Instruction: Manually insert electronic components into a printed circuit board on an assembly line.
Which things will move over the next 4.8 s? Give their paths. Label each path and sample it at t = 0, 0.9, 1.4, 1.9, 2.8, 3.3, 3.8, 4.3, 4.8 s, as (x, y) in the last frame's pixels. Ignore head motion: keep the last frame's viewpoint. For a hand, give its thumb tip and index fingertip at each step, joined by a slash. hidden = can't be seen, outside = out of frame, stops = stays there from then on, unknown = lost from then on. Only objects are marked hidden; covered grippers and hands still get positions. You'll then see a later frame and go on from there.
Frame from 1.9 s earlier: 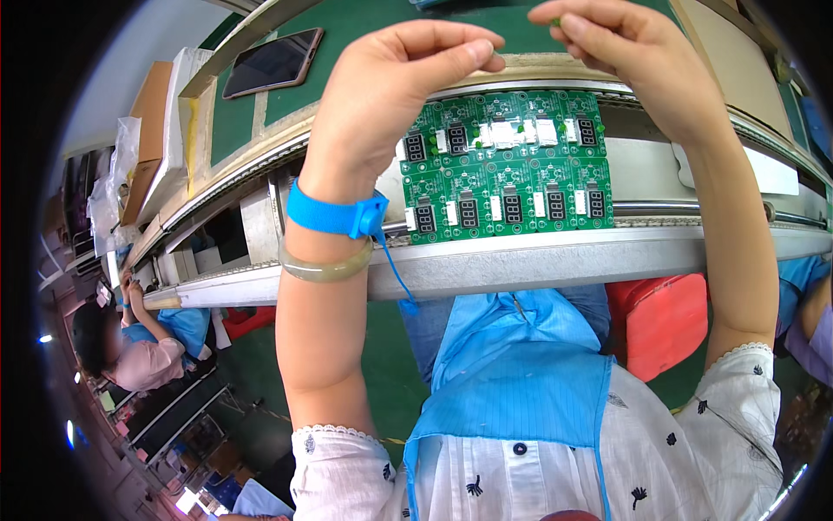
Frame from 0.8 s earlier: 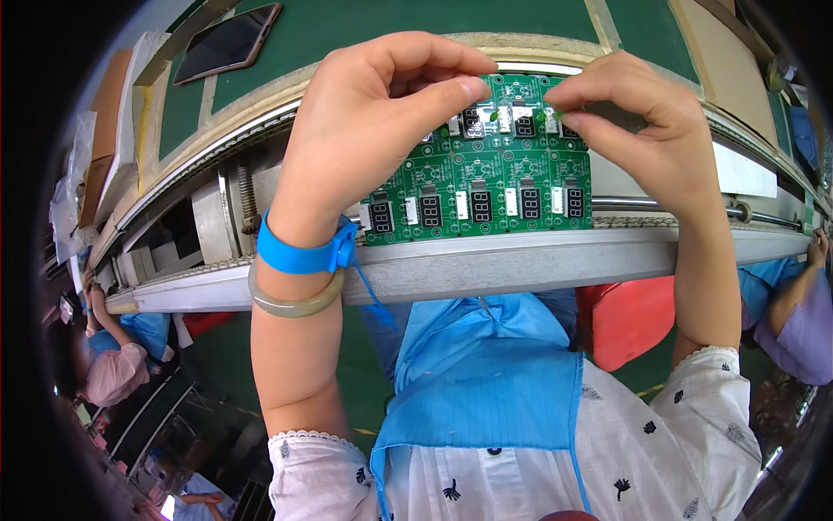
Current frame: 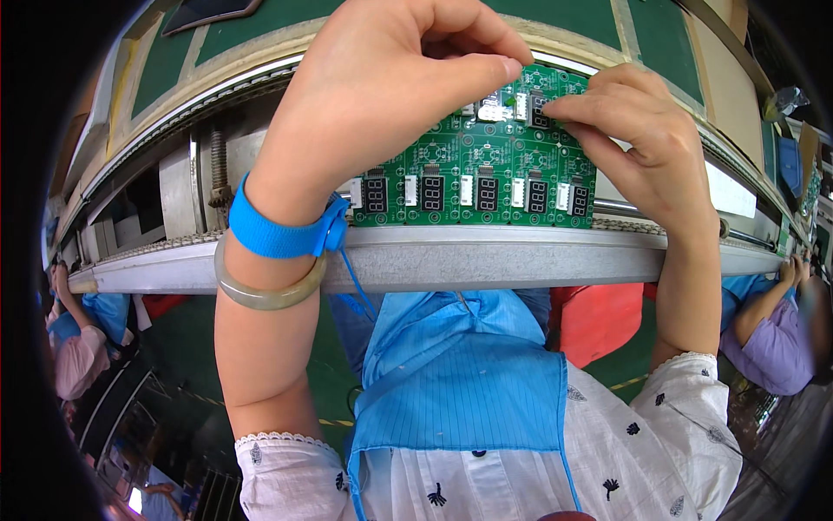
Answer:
green LED: (545, 113) (564, 120) (564, 120) (564, 120) (564, 120) (564, 120) hidden hidden hidden
green LED: (522, 68) (511, 99) (504, 112) (505, 113) (499, 115) hidden hidden hidden hidden
left hand: (508, 64)/(510, 59) (487, 99)/(501, 84) (478, 108)/(493, 96) (485, 111)/(497, 105) (477, 113)/(486, 99) (482, 102)/(486, 93) (443, 14)/(417, 46) unknown
right hand: (583, 130)/(557, 108) (602, 92)/(594, 69) (629, 103)/(637, 86) (628, 100)/(633, 83) (632, 99)/(632, 80) (635, 96)/(633, 77) (595, 78)/(590, 61) (592, 58)/(583, 43) (589, 56)/(581, 38)

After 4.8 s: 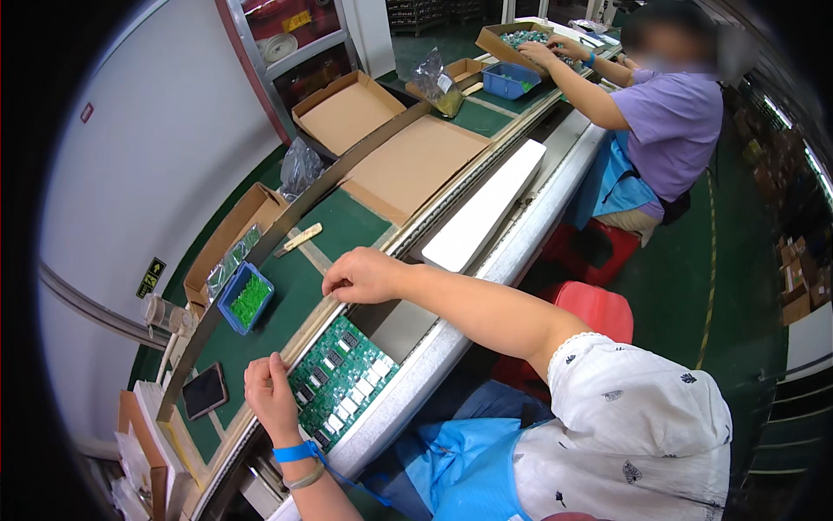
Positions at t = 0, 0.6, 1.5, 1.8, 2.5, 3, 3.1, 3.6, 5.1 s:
green LED: hidden hidden hidden hidden (315, 329) (313, 311) (314, 311) (346, 322) (357, 336)
green LED: hidden hidden hidden hidden (323, 330) (307, 333) (305, 331) (304, 329) (306, 324)
left hand: (274, 354)/(278, 366) (251, 297)/(246, 291) (261, 294)/(264, 298) (319, 317)/(326, 320) (321, 330)/(331, 327) (301, 334)/(313, 326) (299, 332)/(311, 324) (302, 335)/(304, 316) (303, 331)/(304, 318)
right hand: (338, 297)/(330, 292) (336, 302)/(331, 302) (323, 302)/(317, 296) (320, 315)/(306, 306) (326, 325)/(319, 322) (327, 299)/(317, 295) (328, 299)/(319, 295) (361, 311)/(353, 306) (373, 327)/(365, 318)

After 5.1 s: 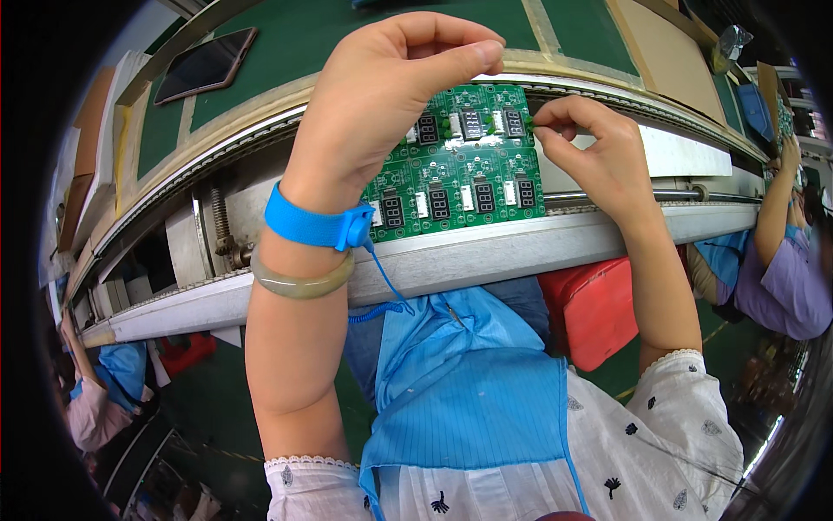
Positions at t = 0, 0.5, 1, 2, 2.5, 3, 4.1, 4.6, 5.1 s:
green LED: (502, 48) (516, 46) (520, 45) (438, 14) (453, 30) (465, 40) (473, 44) (477, 60) (483, 107)
green LED: hidden hidden hidden hidden (511, 12) (558, 102) (533, 137) stops
left hand: (495, 52)/(497, 41) (498, 42)/(501, 44) (505, 37)/(511, 39) (430, 10)/(442, 1) (447, 23)/(453, 14) (458, 40)/(461, 29) (457, 41)/(459, 34) (467, 60)/(468, 50) (469, 108)/(476, 96)
right hand: (541, 134)/(539, 115) (545, 133)/(546, 122) (556, 85)/(557, 76) outside (523, 15)/outside (566, 106)/(553, 92) (548, 140)/(546, 105) (548, 129)/(557, 97) (573, 114)/(581, 81)

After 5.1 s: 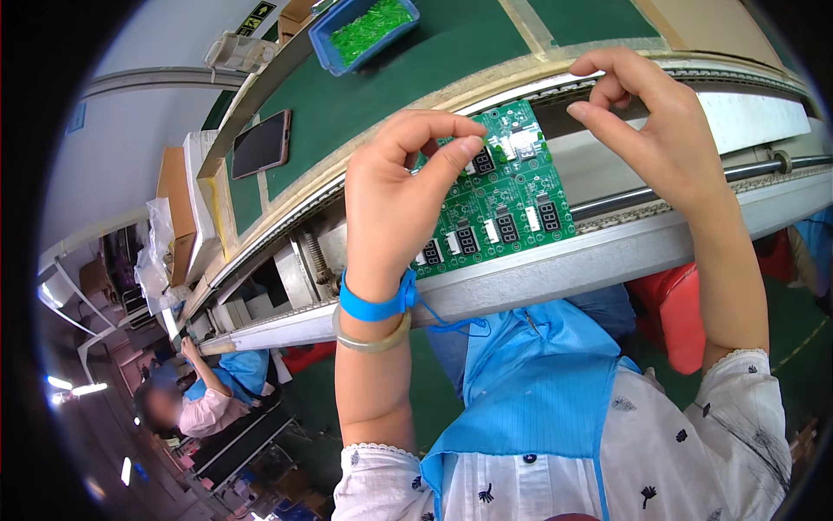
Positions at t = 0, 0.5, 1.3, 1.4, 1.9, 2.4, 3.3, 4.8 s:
green LED: (483, 139) (504, 164) (503, 165) (505, 166) (512, 165) hidden hidden hidden
left hand: (469, 146)/(473, 130) (490, 175)/(492, 164) (492, 174)/(492, 165) (493, 175)/(493, 167) (495, 172)/(496, 168) (339, 65)/(333, 54) (342, 20)/(336, 17) (364, 168)/(368, 143)
right hand: (586, 112)/(580, 71) (586, 113)/(591, 76) (585, 109)/(588, 77) (585, 109)/(588, 79) (583, 105)/(587, 83) (433, 31)/(435, 21) outside (485, 168)/(452, 159)

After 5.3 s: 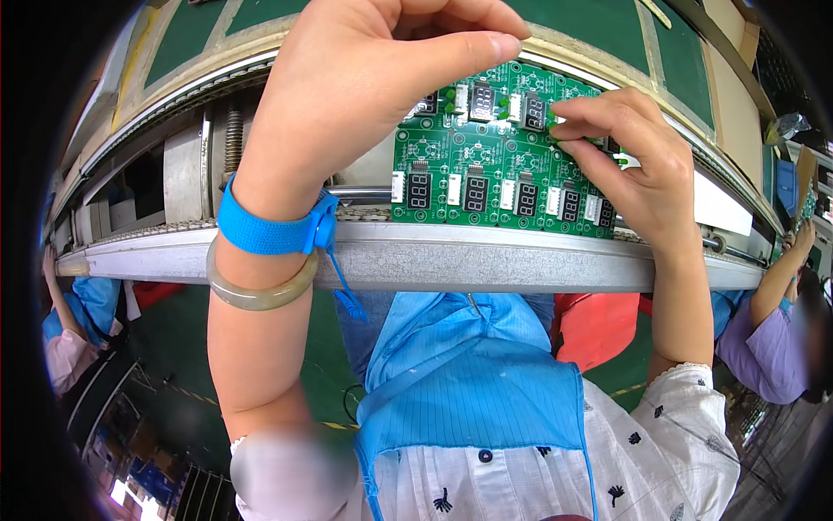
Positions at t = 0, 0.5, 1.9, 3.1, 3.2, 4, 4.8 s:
green LED: (521, 43) (517, 44) (507, 62) (500, 125) stops
left hand: (500, 48)/(502, 33) (504, 48)/(504, 34) (495, 64)/(502, 41) (477, 126)/(504, 124) stops
right hand: (571, 144)/(557, 110) (566, 142)/(555, 113) (587, 126)/(582, 96) (616, 130)/(619, 102) (616, 130)/(617, 103) (619, 131)/(618, 103) (624, 133)/(620, 105)

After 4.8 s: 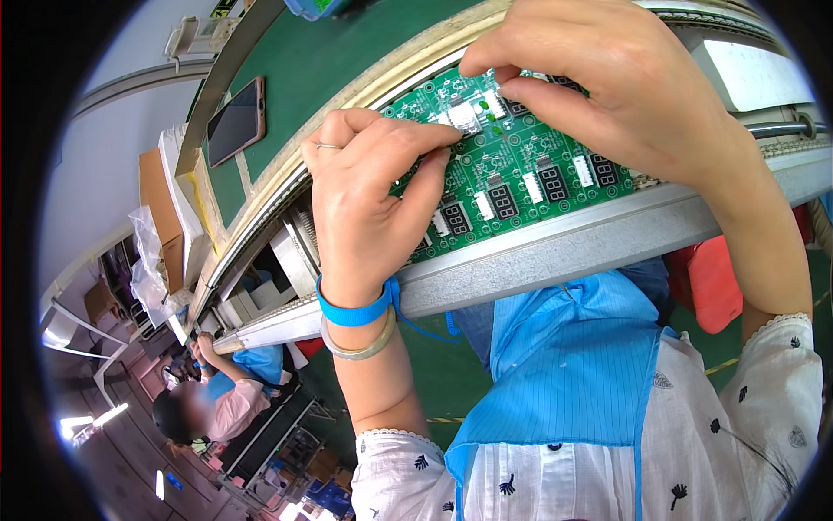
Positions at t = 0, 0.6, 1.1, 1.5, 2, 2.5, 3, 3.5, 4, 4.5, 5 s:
green LED: hidden hidden hidden hidden hidden hidden (354, 120) (387, 176) (400, 177) (415, 133) (437, 60)
green LED: hidden hidden hidden hidden hidden hidden outside outside outside (560, 28) (452, 59)
left hand: (437, 154)/(453, 142) (437, 157)/(452, 141) (441, 158)/(455, 138) (360, 86)/(358, 69) outside outside (343, 130)/(346, 103) (377, 188)/(372, 165) (396, 189)/(389, 172) (405, 150)/(398, 131) (422, 76)/(407, 57)
right hand: (527, 88)/(500, 63) (524, 89)/(494, 62) (525, 88)/(494, 61) outside outside outside outside (617, 5)/outside (623, 7)/outside (566, 33)/(531, 15) (478, 64)/(462, 48)

